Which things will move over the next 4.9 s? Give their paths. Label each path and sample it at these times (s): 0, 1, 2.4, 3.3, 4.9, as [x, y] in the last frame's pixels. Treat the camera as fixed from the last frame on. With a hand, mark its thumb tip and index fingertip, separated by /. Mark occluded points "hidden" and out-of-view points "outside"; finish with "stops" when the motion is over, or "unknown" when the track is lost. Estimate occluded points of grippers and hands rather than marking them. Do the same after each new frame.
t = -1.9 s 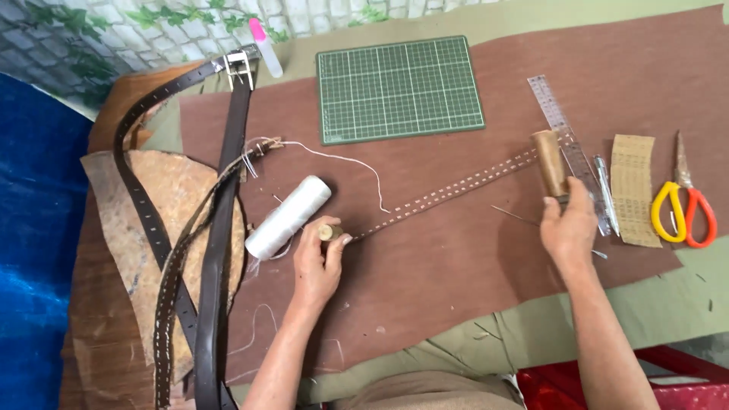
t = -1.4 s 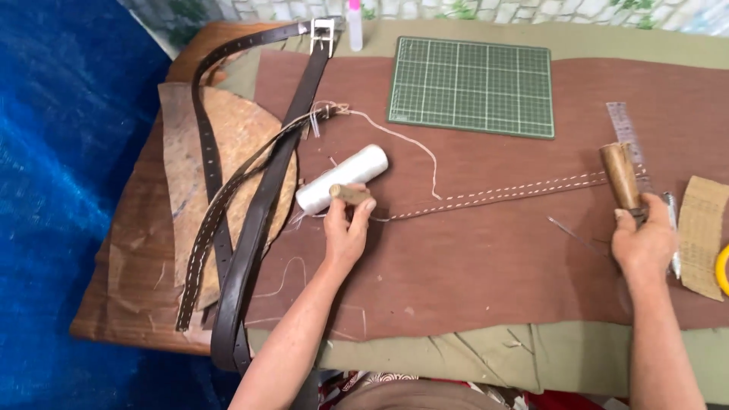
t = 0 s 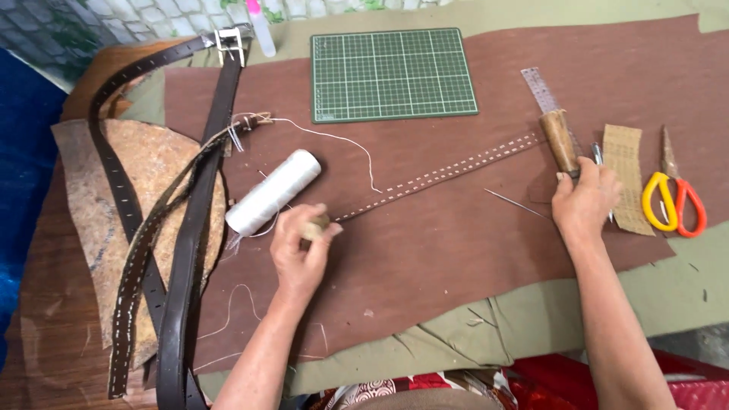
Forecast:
wooden-handled stitching awl: [316, 227] [577, 180] [425, 147] [401, 156] [529, 121]
brown leather strip with white stitching: [444, 174] [441, 176] [463, 163] [443, 161] [421, 157]
length of white thread: [342, 139] [342, 139] [334, 137] [295, 147] [422, 108]
left hand: [331, 223]/[321, 242] [344, 228]/[344, 226] [379, 181]/[369, 185] [205, 106]/[191, 97] [337, 154]/[337, 153]
right hand: [565, 177]/[579, 160] [590, 194]/[598, 186] [399, 166]/[405, 162] [378, 182]/[379, 163] [507, 127]/[504, 114]

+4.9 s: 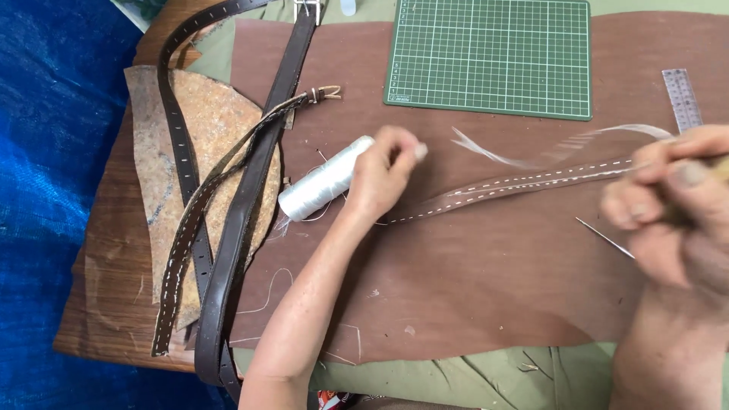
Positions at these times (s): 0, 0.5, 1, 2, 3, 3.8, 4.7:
wooden-handled stitching awl: [712, 173] hidden hidden [475, 185] [586, 129] [478, 254] [476, 264]
brown leather strip with white stitching: [524, 183] [528, 183] [519, 189] [540, 188] [512, 192] [516, 185] [521, 188]
length of white thread: [569, 143] [571, 155] [572, 164] [582, 175] stops
left hand: [414, 153]/[414, 152] [437, 209]/[435, 200] [402, 180]/[409, 174] [439, 204]/[439, 185] [438, 197]/[442, 198] [434, 188]/[439, 183] [445, 191]/[448, 186]

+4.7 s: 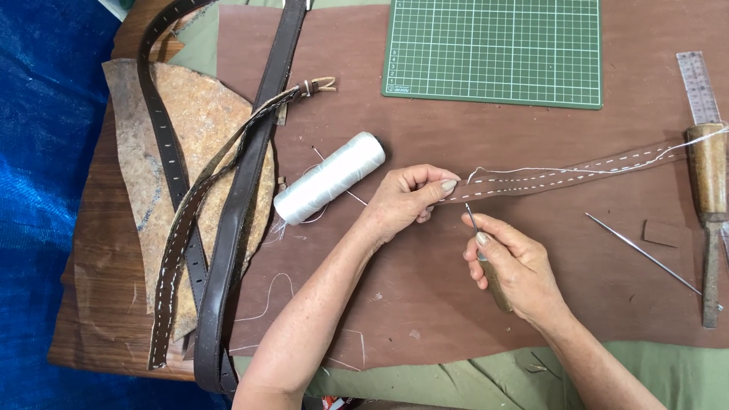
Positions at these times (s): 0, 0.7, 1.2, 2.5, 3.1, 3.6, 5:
wooden-handled stitching awl: [485, 262] [489, 261] [487, 261] [486, 243] [488, 242] [491, 239] hidden
brown leather strip with white stitching: [533, 182] [542, 184] [542, 184] [550, 193] [548, 192] [551, 191] [559, 203]
left hand: [452, 186]/[455, 180] [462, 195]/[468, 191] [463, 197]/[469, 195] [471, 200]/[479, 201] [476, 200]/[481, 202] [476, 206]/[483, 206] [501, 221]/[505, 226]
right hand: [480, 236]/[466, 218] [482, 235]/[475, 218] [481, 233]/[476, 218] [486, 225]/[479, 218] [486, 228]/[484, 219] [531, 202]/[510, 224] [519, 210]/[507, 231]

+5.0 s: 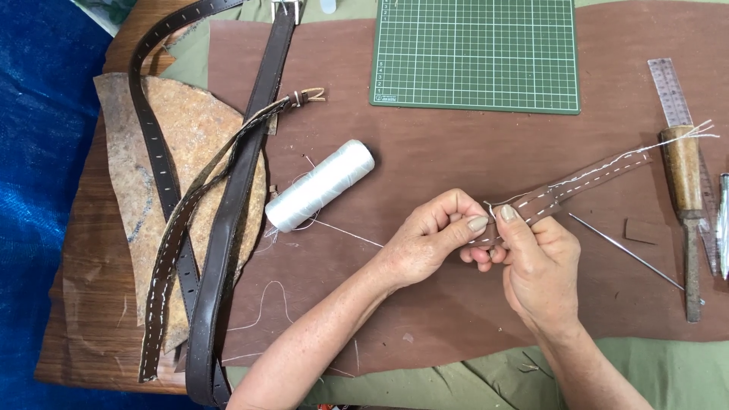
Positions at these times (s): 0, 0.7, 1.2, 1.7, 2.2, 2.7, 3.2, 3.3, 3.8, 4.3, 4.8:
brown leather strip with white stitching: [540, 203] [554, 221] [555, 225] [553, 230] [558, 225] [554, 232] [556, 234] [563, 235] [560, 241] [530, 241] [528, 242]
length of white thread: [592, 172] [592, 172] [592, 172] [592, 172] [592, 172] [592, 172] [592, 172] [592, 172] [592, 172] [586, 209] [567, 212]
left hand: [485, 221]/[490, 226] [495, 236]/[496, 238] [501, 245]/[501, 257] [495, 248]/[493, 256] [497, 240]/[500, 263] [492, 245]/[493, 267] [501, 244]/[499, 243] [510, 248]/[506, 229] [488, 230]/[501, 222] [467, 220]/[480, 215] [452, 209]/[462, 207]
right hand: [503, 211]/[493, 232] [516, 219]/[498, 231] [519, 222]/[502, 235] [518, 223]/[499, 240] [521, 223]/[499, 239] [519, 220]/[498, 242] [526, 225]/[501, 235] [541, 227]/[507, 232] [514, 247]/[507, 235] [465, 261]/[465, 242] [466, 269]/[458, 258]

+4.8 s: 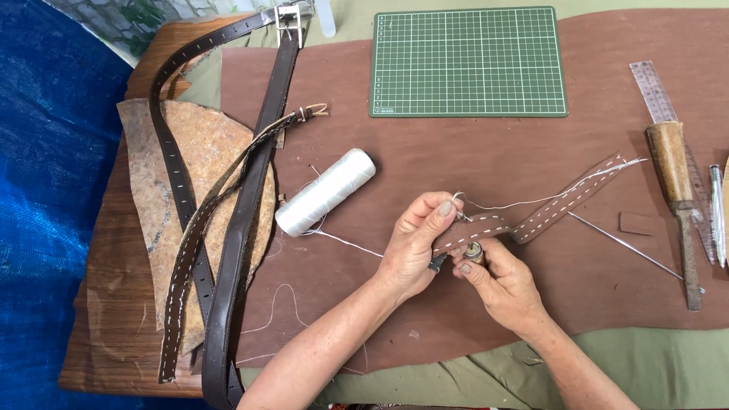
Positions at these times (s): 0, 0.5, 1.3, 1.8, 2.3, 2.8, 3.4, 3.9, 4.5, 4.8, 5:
wooden-handled stitching awl: [475, 253] [475, 258] [480, 274] [487, 274] [489, 266] [491, 268] [492, 266] [487, 266] [477, 276] [485, 265] [485, 262]
brown leather strip with white stitching: [522, 232] [521, 234] [515, 236] [526, 199] [529, 198] [524, 210] [524, 212] [522, 212] [513, 217] [519, 212] [522, 211]
left hand: [448, 205]/[458, 202] [449, 209]/[453, 207] [448, 204]/[448, 213] [448, 208]/[455, 197] [472, 237]/[466, 216] [480, 244]/[468, 222] [457, 216]/[461, 208] [453, 216]/[462, 213] [440, 221]/[447, 228] [451, 215]/[457, 218] [456, 218]/[464, 216]
right hand: [466, 262]/[459, 252] [469, 269]/[461, 250] [474, 289]/[469, 272] [485, 282]/[467, 273] [486, 276]/[470, 263] [487, 275]/[472, 266] [487, 277]/[474, 262] [482, 276]/[470, 264] [474, 290]/[462, 273] [481, 275]/[467, 263] [477, 272]/[470, 256]

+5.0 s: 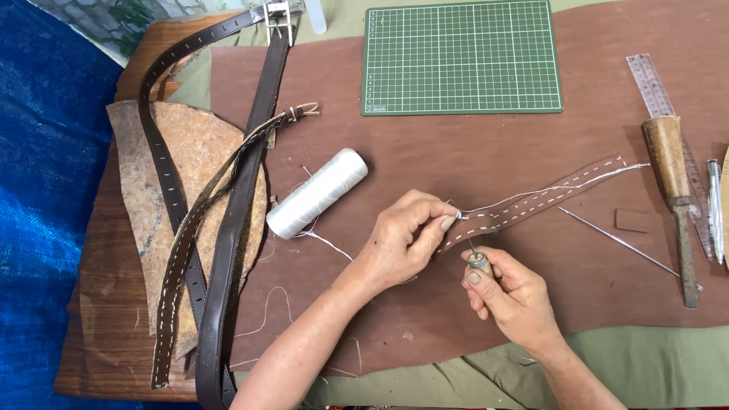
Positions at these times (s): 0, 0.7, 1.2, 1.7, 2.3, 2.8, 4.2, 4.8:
wooden-handled stitching awl: [478, 263] [469, 259] [468, 261] [471, 260] [473, 260] [463, 259] [476, 259] [477, 262]
brown leather strip with white stitching: [515, 212] [505, 232] [509, 236] [501, 243] [508, 243] [505, 246] [491, 239] [491, 237]
length of white thread: [541, 190] [541, 198] [539, 198] [534, 198] [539, 198] [534, 201] [523, 200] [522, 200]
left hand: [447, 220]/[455, 218] [441, 211]/[442, 209] [436, 210]/[451, 194] [426, 213]/[452, 200] [431, 217]/[456, 200] [442, 211]/[453, 199] [423, 197]/[442, 187] [423, 198]/[443, 188]
right hand: [471, 274]/[463, 257] [457, 272]/[463, 256] [464, 265]/[450, 262] [469, 262]/[452, 264] [470, 262]/[456, 265] [456, 270]/[457, 258] stops

